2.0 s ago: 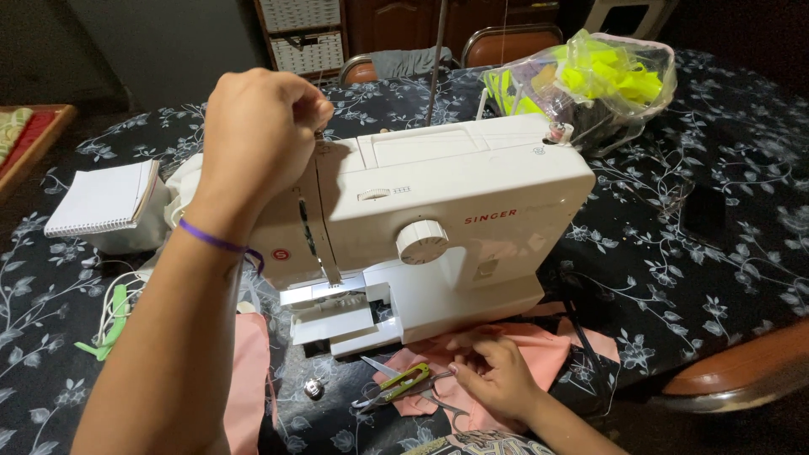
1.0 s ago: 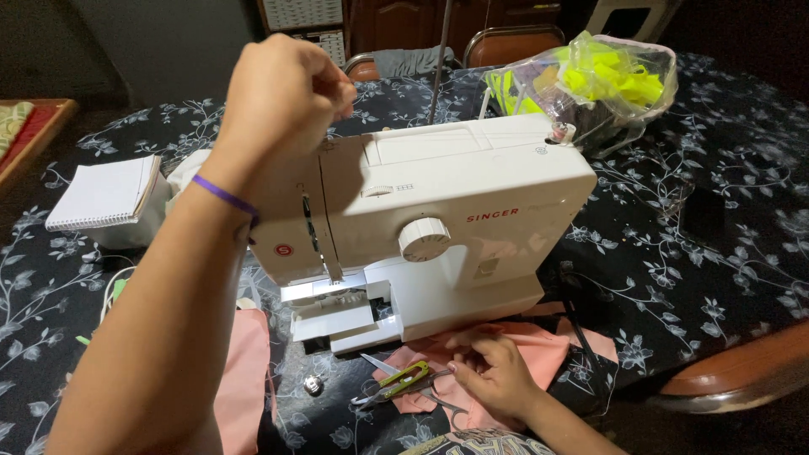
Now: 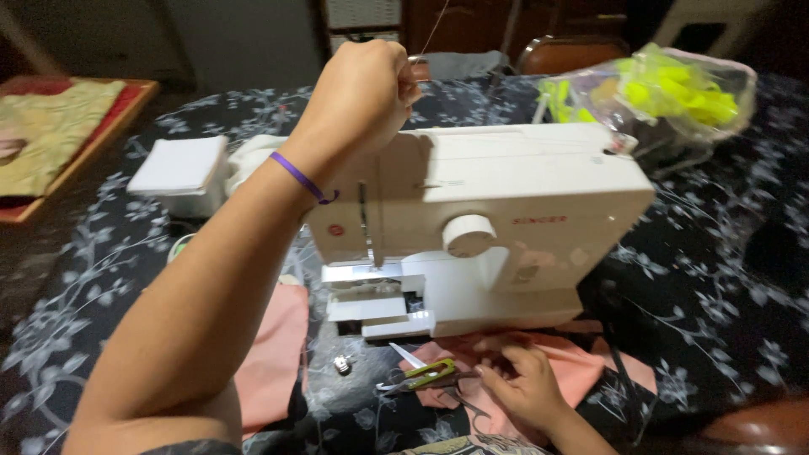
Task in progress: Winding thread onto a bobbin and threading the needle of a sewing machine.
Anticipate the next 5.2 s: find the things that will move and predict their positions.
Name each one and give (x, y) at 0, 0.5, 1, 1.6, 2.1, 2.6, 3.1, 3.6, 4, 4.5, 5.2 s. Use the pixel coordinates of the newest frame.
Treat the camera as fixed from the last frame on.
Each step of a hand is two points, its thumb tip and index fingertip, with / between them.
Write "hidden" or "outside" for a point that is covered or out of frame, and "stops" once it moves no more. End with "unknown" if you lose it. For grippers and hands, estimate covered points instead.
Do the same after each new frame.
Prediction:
thin pink sewing thread: (423, 51) (377, 108) (383, 113) (394, 72) (375, 90) (401, 75) (375, 53) (373, 58) (365, 50) (369, 54) (354, 70)
left hand: (399, 93)/(395, 104) (374, 64)/(371, 80) (379, 116)/(379, 87) (371, 120)/(381, 95) (365, 108)/(357, 70) (393, 74)/(388, 84) (370, 65)/(364, 72) (365, 59)/(360, 68) (367, 60)/(365, 70) (363, 68)/(366, 73) (347, 71)/(353, 78)
right hand: (481, 368)/(481, 358) (482, 368)/(479, 352) (480, 369)/(477, 353) (480, 366)/(478, 351) (480, 366)/(478, 350) (480, 366)/(478, 350) (480, 366)/(478, 350) (479, 372)/(478, 352) (430, 148)/(424, 121) (396, 125)/(388, 131) (369, 116)/(359, 105)

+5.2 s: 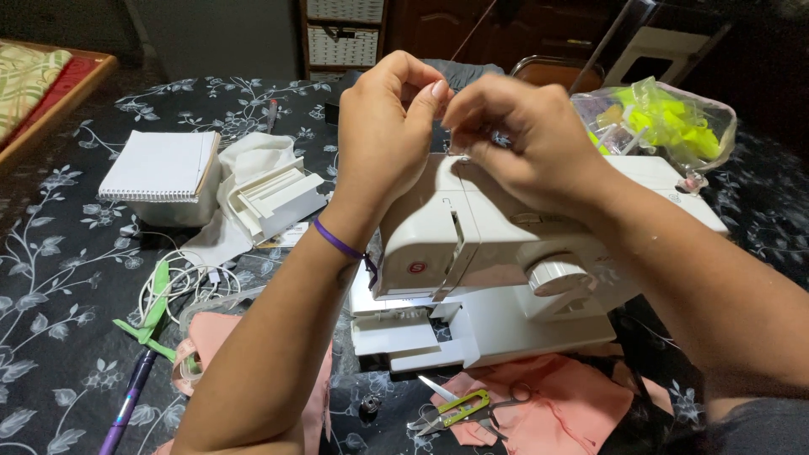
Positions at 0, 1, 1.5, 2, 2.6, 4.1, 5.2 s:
thin pink sewing thread: (447, 86) (431, 77) (437, 85) (428, 113) (439, 127) (458, 130) (456, 117)
left hand: (437, 86)/(442, 94) (421, 88)/(424, 95) (420, 94)/(422, 105) (410, 115)/(412, 120) (413, 93)/(414, 97) (442, 140)/(438, 95) (428, 132)/(430, 99)
right hand: (456, 140)/(452, 127) (463, 149)/(436, 147) (480, 157)/(452, 133) (477, 159)/(432, 137) (484, 148)/(465, 148) (466, 132)/(459, 124) (464, 120)/(458, 117)

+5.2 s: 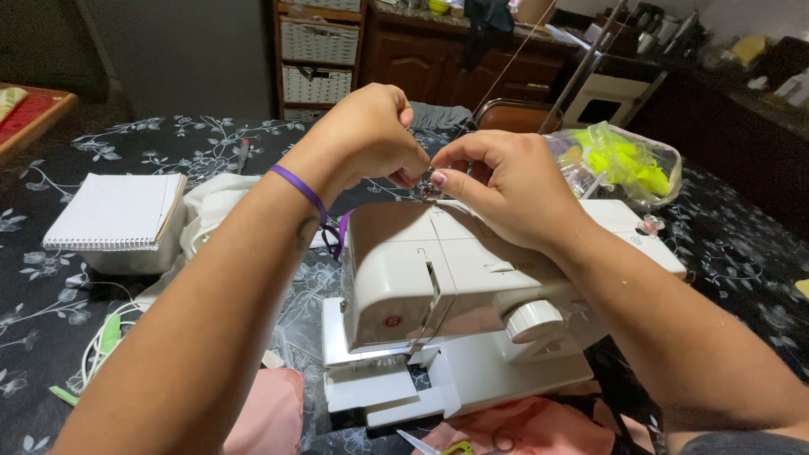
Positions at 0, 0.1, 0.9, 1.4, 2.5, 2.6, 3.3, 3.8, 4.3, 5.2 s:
thin pink sewing thread: (431, 167) (428, 169) (436, 161) (452, 159) (432, 188) (429, 189) (412, 196) (392, 205) (395, 200) (433, 195)
left hand: (403, 180)/(405, 149) (409, 180)/(406, 143) (432, 187)/(431, 170) (425, 175)/(430, 179) (403, 189)/(416, 182) (403, 189)/(420, 182) (393, 195)/(410, 183) (349, 218)/(360, 202) (343, 218)/(352, 203) (412, 203)/(425, 211)
right hand: (439, 171)/(433, 168) (440, 168)/(433, 168) (441, 152)/(434, 160) (470, 133)/(467, 144) (449, 189)/(445, 194) (442, 187)/(439, 188) (423, 193)/(424, 199) (429, 195)/(426, 205) (441, 179)/(436, 190) (444, 182)/(440, 185)

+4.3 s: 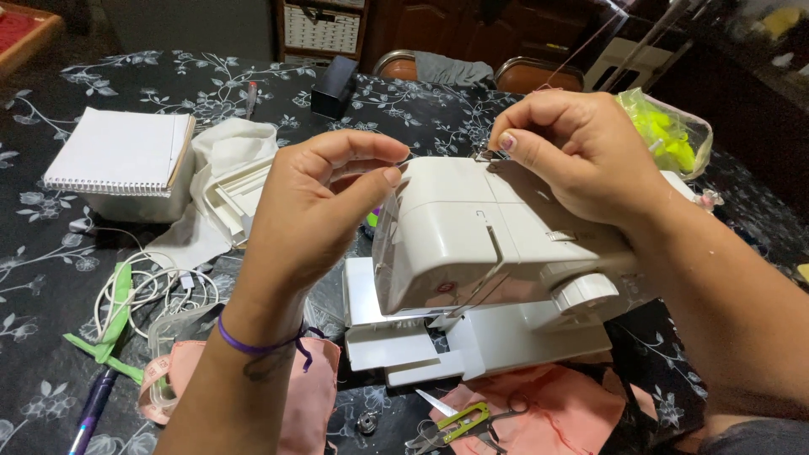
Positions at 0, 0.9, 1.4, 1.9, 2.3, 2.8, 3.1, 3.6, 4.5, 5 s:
thin pink sewing thread: (453, 158) (487, 155) (481, 147) (498, 130) (519, 133) (521, 128) (509, 125) (529, 117) (522, 99) (577, 105)
left hand: (399, 175)/(408, 159) (470, 162)/(481, 173) (464, 150)/(467, 160) (482, 122)/(491, 118) (515, 117)/(525, 119) (530, 127)/(528, 127) (486, 130)/(506, 129) (502, 132)/(513, 130) (519, 96)/(516, 99) (590, 111)/(578, 117)
right hand: (503, 137)/(494, 150) (498, 142)/(491, 146) (487, 132)/(487, 141) (501, 132)/(498, 143) (518, 151)/(524, 161) (516, 118)/(513, 165) (507, 121)/(520, 173) (505, 156)/(532, 119) (522, 137)/(530, 115) (527, 171)/(538, 136)

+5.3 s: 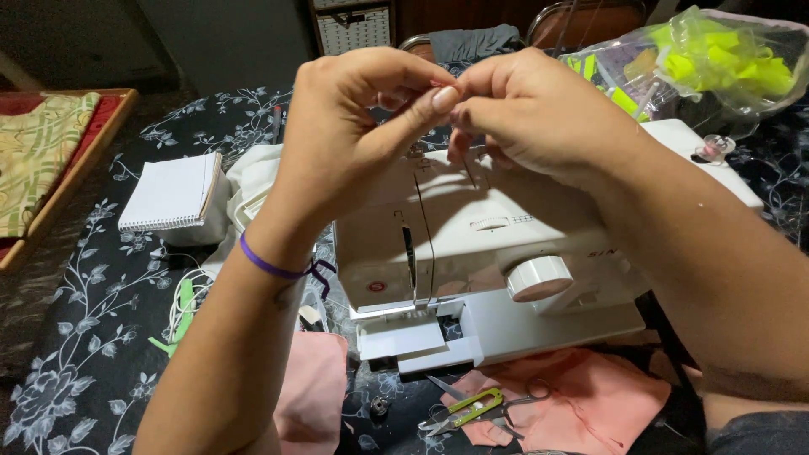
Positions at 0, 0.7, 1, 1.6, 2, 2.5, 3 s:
thin pink sewing thread: (456, 94) (437, 103) (446, 93) (442, 113) (448, 108) (449, 122) (447, 120)
left hand: (457, 91)/(455, 93) (438, 92)/(435, 96) (447, 83)/(444, 85) (400, 131)/(418, 126) (410, 146)/(425, 129) (400, 158)/(423, 133) (401, 151)/(414, 138)
right hand: (458, 115)/(443, 133) (440, 111)/(430, 108) (437, 126)/(427, 117) (446, 79)/(453, 92) (464, 57)/(473, 75) (464, 88)/(473, 88) (480, 34)/(478, 59)

